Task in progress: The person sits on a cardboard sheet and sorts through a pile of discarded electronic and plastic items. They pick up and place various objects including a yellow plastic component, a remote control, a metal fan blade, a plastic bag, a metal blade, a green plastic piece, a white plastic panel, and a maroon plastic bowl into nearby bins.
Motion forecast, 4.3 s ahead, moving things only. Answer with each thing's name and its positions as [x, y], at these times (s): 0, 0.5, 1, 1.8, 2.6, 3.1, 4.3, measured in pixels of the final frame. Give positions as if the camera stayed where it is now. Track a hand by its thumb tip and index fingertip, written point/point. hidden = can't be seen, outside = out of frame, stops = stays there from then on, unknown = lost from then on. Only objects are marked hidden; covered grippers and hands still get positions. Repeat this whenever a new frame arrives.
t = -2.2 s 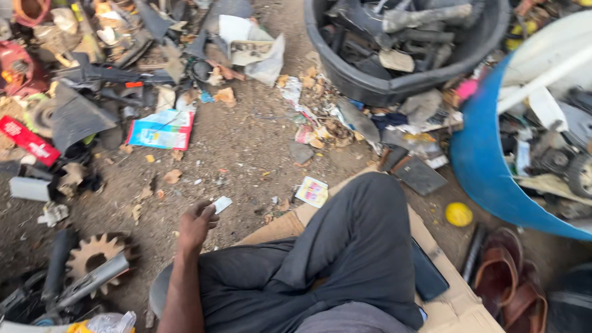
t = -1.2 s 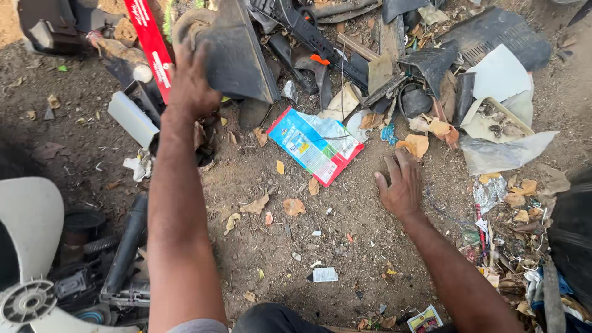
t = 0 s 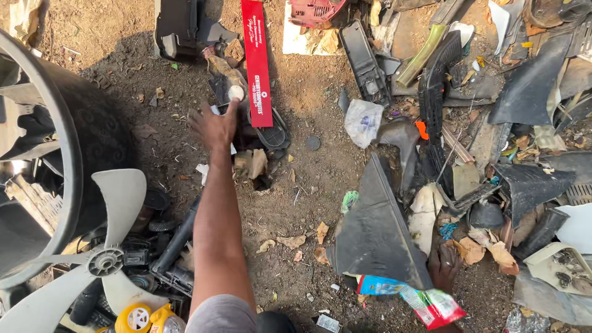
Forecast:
maroon round housing with circuit board: [316, 11] [316, 11] [316, 11] outside [415, 310] stops
maroon plastic bowl with vents: hidden hidden outside outside outside [449, 6] [351, 271]
dark brown open box casing: [178, 30] [178, 30] [179, 37] [359, 168] stops
grey rectangular plastic tray: [225, 130] [417, 187] hidden hidden hidden hidden hidden
brown coconut shell: hidden hidden outside outside outside [426, 6] [280, 138]
left hand: [243, 98]/[207, 92] [287, 132]/[279, 133] [243, 124]/[217, 120] [236, 128]/[215, 123] [231, 131]/[211, 128] [226, 130]/[206, 125] [214, 118]/[193, 116]
right hand: [414, 262]/[433, 244] [506, 249]/[510, 247] [178, 41]/[178, 41] outside [360, 79]/[356, 59] [370, 87]/[376, 57] [460, 87]/[490, 84]

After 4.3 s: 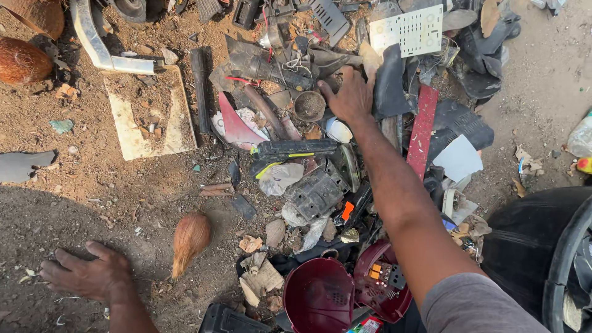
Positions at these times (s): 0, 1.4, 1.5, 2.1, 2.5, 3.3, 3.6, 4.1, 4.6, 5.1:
folded grey rubber sheet: hidden hidden hidden hidden hidden hidden [214, 238] [214, 238] [251, 266] [340, 317]
white perforated panel: [407, 32] [407, 32] [407, 32] [407, 32] [407, 32] [309, 67] [280, 96] stops
black and green toy gun: [294, 153] [294, 153] [294, 153] [294, 153] [294, 153] [294, 153] [294, 153] [294, 153] [237, 182] [369, 211]
dark purple shoe sole: hidden hidden hidden [555, 1] [559, 22] [413, 159] stops
left hand: [88, 240]/[58, 251] [255, 83]/[224, 67] [253, 86]/[222, 70] [236, 108]/[214, 101] [234, 90]/[219, 83] [303, 112]/[292, 87] [319, 195]/[307, 178] [214, 273]/[197, 270] [244, 275]/[233, 269] [347, 328]/[335, 318]
right hand: [322, 84]/[343, 71] outside outside [399, 124]/[388, 123] outside [393, 162]/[391, 148] [357, 174]/[361, 162] [374, 242]/[387, 228] outside outside

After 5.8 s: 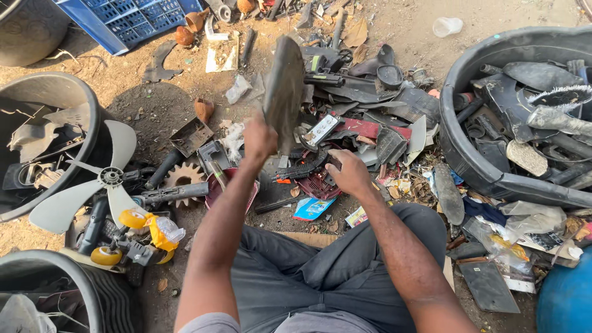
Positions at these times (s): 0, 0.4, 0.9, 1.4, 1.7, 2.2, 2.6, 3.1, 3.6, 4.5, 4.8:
dark triangular plastic panel: [276, 192] [276, 192] [276, 192] [276, 192] [276, 192] [276, 192] [276, 192] [283, 145] [270, 126] hidden hidden
maroon round housing with circuit board: [319, 178] [319, 178] [319, 178] [319, 178] [319, 178] [319, 178] [319, 178] [325, 167] [324, 160] [326, 156] [326, 156]
folded grey rubber sheet: [283, 93] [250, 83] [292, 154] hidden hidden hidden hidden hidden hidden hidden hidden
black toy gun with orange trigger: [303, 169] [303, 169] [303, 169] [303, 169] [303, 169] [303, 169] [303, 169] [322, 163] [314, 157] stops
left hand: [266, 123]/[260, 100] [229, 113]/[224, 101] [254, 195]/[250, 176] [26, 19]/[33, 17] [166, 89]/[166, 84] [288, 168]/[301, 165] [259, 160]/[256, 158] [272, 159]/[269, 148] [258, 158]/[253, 155] [46, 149]/[23, 142] [237, 155]/[234, 154]
right hand: [328, 166]/[331, 150] [338, 165]/[341, 150] [437, 127]/[445, 120] [395, 105]/[401, 102] [359, 133]/[365, 124] [314, 197]/[318, 170] [331, 162]/[337, 153] [324, 171]/[332, 161] [330, 169]/[345, 145] [339, 169]/[345, 154] [339, 176]/[345, 166]

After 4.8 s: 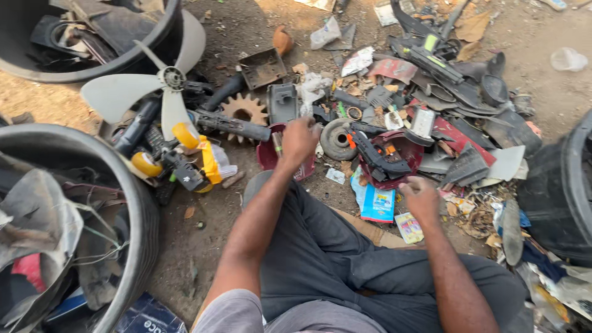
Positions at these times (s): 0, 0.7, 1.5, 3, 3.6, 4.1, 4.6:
maroon round housing with circuit board: [390, 159] [390, 161] [407, 147] [381, 177] [387, 175] stops
maroon plastic bowl with vents: [280, 153] [360, 88] [319, 124] [382, 156] [392, 159] [390, 166] [395, 166]
left hand: [312, 123]/[307, 120] [329, 101]/[327, 99] [309, 144]/[303, 146] [367, 177]/[363, 151] [372, 176]/[372, 151] [374, 185]/[377, 161] [369, 181]/[368, 158]
right hand: [399, 188]/[408, 179] [401, 176]/[413, 166] [426, 159]/[434, 157] [382, 171]/[393, 148] [389, 185]/[396, 169] [398, 175]/[406, 172] [395, 181]/[410, 178]

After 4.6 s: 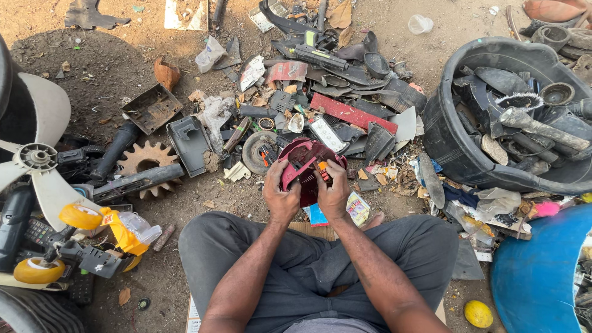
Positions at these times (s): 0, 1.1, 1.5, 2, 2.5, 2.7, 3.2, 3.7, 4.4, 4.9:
maroon round housing with circuit board: [310, 170] [268, 171] [162, 133] [164, 144] [213, 152] [178, 137] [87, 164] [98, 146] stops
maroon plastic bowl with vents: [313, 159] [306, 170] [306, 170] [306, 170] [306, 170] [306, 170] [299, 174] [297, 178] [225, 145] [234, 140]
white rectangular lamp panel: [327, 134] [327, 134] [327, 134] [327, 134] [327, 134] [327, 134] [327, 134] [327, 134] [327, 134] [303, 159]
left hand: [294, 183]/[284, 162] [251, 161]/[239, 146] [155, 146]/[145, 138] [148, 160]/[140, 147] [189, 162]/[181, 157] [145, 148]/[133, 143] [57, 171]/[34, 175] [117, 154]/[91, 148] [214, 163]/[210, 161] [221, 157]/[214, 156]
right hand: [317, 173]/[327, 166] [291, 184]/[290, 177] [302, 195]/[304, 166] [303, 204]/[305, 186] [364, 191]/[371, 177] [340, 202]/[346, 187] [316, 193]/[320, 178] [319, 187]/[330, 181] [343, 153]/[349, 150] [322, 176]/[329, 167]

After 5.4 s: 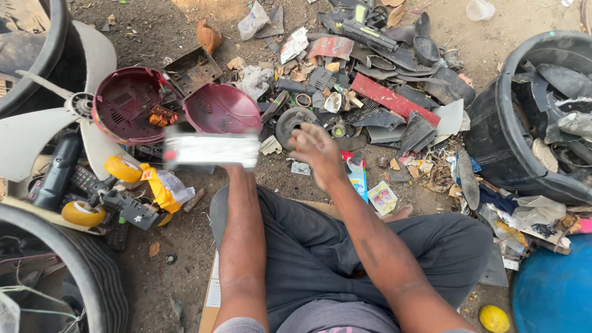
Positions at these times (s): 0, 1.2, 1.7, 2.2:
maroon plastic bowl with vents: [222, 111] [306, 134] [305, 146] [303, 176]
dusty black plastic shard: [379, 118] [379, 118] [400, 96] [339, 147]
left hand: [221, 136]/[219, 135] [288, 148]/[281, 139] [287, 150]/[289, 151] [305, 149]/[302, 140]
right hand: [306, 144]/[309, 134] [414, 169]/[416, 157] [405, 111]/[408, 109] [350, 154]/[345, 148]

